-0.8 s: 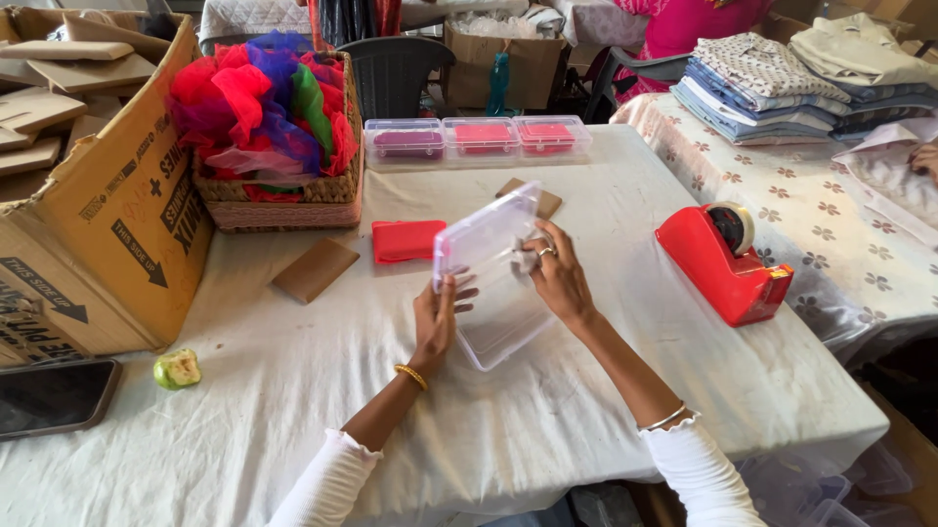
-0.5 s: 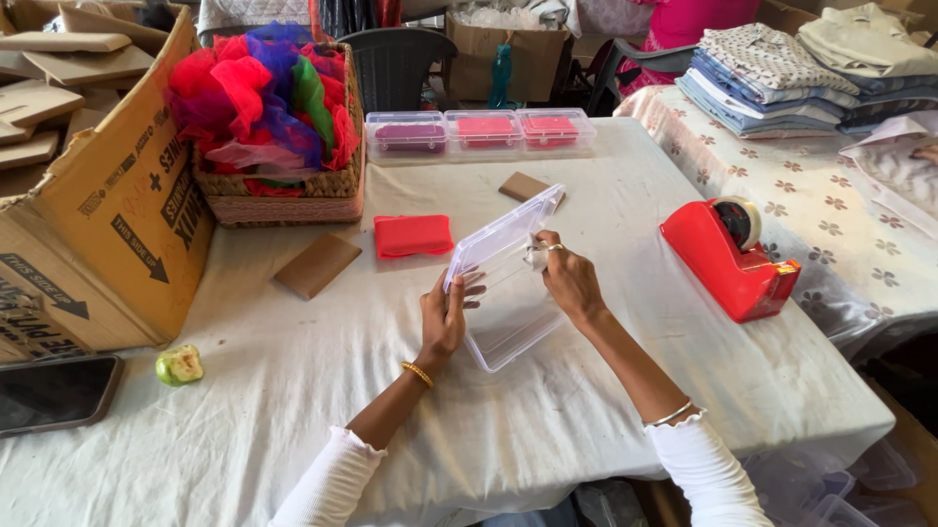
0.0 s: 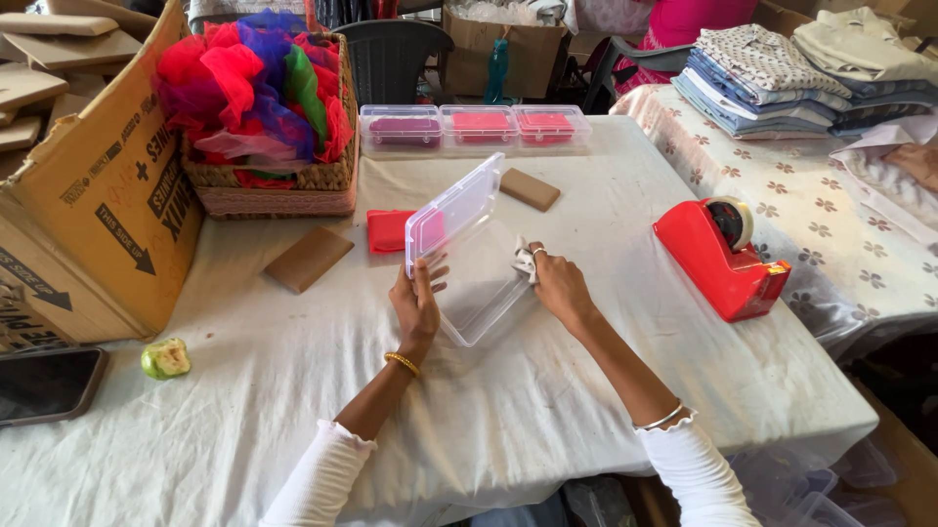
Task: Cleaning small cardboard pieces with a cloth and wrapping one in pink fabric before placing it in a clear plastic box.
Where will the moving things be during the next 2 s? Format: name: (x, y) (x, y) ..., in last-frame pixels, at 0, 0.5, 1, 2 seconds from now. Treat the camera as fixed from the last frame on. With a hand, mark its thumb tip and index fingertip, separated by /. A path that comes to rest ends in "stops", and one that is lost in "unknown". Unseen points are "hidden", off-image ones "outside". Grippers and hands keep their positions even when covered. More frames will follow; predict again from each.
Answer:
clear plastic box with hinged lid: (469, 256) (503, 279) (475, 259) (465, 253)
small grey-white cloth: (525, 261) (535, 260) (509, 257) (500, 260)
left hand: (419, 259)/(429, 248) (458, 279)/(460, 254) (432, 259)/(438, 241) (418, 255)/(423, 238)
right hand: (538, 275)/(534, 245) (536, 257)/(542, 214) (519, 261)/(525, 245) (508, 267)/(520, 255)

